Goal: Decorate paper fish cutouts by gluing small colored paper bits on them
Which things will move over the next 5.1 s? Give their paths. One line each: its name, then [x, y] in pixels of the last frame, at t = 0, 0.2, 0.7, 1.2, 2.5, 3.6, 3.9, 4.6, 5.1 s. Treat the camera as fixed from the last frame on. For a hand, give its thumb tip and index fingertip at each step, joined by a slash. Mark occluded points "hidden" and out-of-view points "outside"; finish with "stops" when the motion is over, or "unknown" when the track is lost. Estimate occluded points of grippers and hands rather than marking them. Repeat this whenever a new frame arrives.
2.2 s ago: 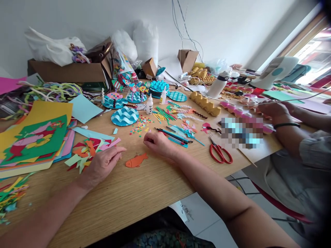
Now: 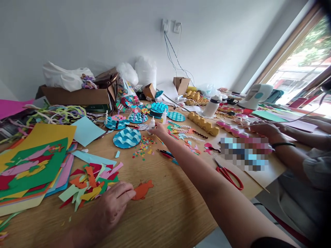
white glue bottle with label: [153, 124] [154, 121] [145, 159] [139, 175] [145, 183] [140, 186] [139, 189] [138, 183] [136, 183]
left hand: [125, 196]/[138, 195] [126, 195]/[137, 193] [134, 173]/[137, 157] [137, 172]/[139, 165] [127, 209]/[136, 200] stops
right hand: [149, 131]/[152, 127] [148, 127]/[151, 125] [144, 162]/[139, 160] [143, 191]/[145, 166] [136, 189]/[144, 176] [132, 191]/[142, 184] [132, 191]/[142, 186] [130, 190]/[137, 178] [128, 189]/[136, 179]

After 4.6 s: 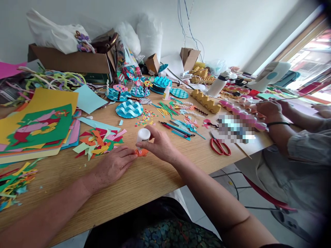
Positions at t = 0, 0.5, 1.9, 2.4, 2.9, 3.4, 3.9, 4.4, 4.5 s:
right hand: [135, 145]/[140, 138] [133, 144]/[140, 138] [137, 146]/[145, 140] [135, 144]/[141, 137] [139, 146]/[147, 142] stops

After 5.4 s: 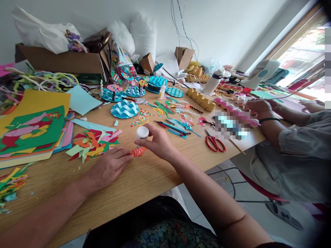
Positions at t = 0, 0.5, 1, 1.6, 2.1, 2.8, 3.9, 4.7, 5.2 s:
white glue bottle with label: [142, 135] [142, 134] [147, 134] [148, 136] [143, 138] [147, 137] [150, 135] [154, 135] [146, 134]
right hand: [134, 142]/[141, 137] [133, 142]/[140, 137] [139, 142]/[147, 137] [139, 143]/[146, 140] [136, 146]/[144, 142] [139, 144]/[146, 140] [142, 142]/[148, 136] [145, 141]/[151, 136] [138, 141]/[144, 136]

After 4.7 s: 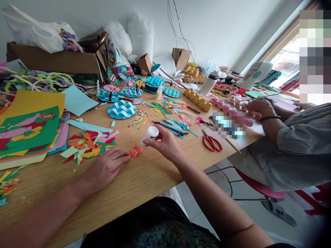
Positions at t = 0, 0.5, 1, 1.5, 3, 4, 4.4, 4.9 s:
white glue bottle with label: [151, 135] [143, 134] [138, 136] [144, 134] [143, 140] [143, 135] [143, 134] [136, 136]
right hand: [142, 141]/[148, 137] [134, 141]/[141, 137] [129, 144]/[136, 138] [136, 141]/[142, 136] [135, 148]/[141, 142] [135, 143]/[141, 137] [135, 142]/[141, 136] [127, 145]/[133, 137]

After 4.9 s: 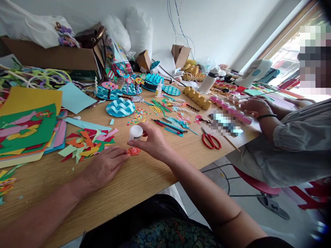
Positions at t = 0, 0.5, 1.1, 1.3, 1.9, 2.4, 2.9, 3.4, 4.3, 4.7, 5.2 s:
white glue bottle with label: [136, 134] [139, 134] [147, 132] [143, 134] [137, 138] [138, 138] [146, 134] [138, 139] [139, 132] stops
right hand: [127, 143]/[133, 135] [130, 143]/[136, 135] [138, 141]/[143, 133] [136, 142]/[142, 136] [131, 146]/[137, 140] [131, 146]/[138, 140] [138, 143]/[143, 137] [131, 148]/[137, 142] [130, 141]/[137, 134] [135, 140]/[141, 133] [132, 140]/[138, 133]

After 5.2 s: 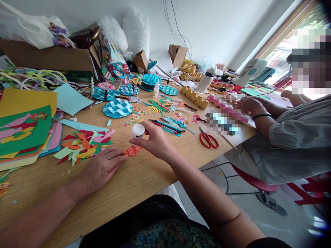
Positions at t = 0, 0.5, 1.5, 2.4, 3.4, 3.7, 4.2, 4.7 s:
white glue bottle with label: [138, 132] [141, 132] [142, 135] [144, 132] [140, 136] [140, 134] [136, 135] [150, 127]
right hand: [129, 141]/[134, 134] [132, 140]/[138, 134] [134, 144]/[140, 137] [135, 141]/[141, 134] [132, 145]/[139, 139] [132, 142]/[139, 136] [128, 145]/[134, 136] [149, 127]/[152, 124]

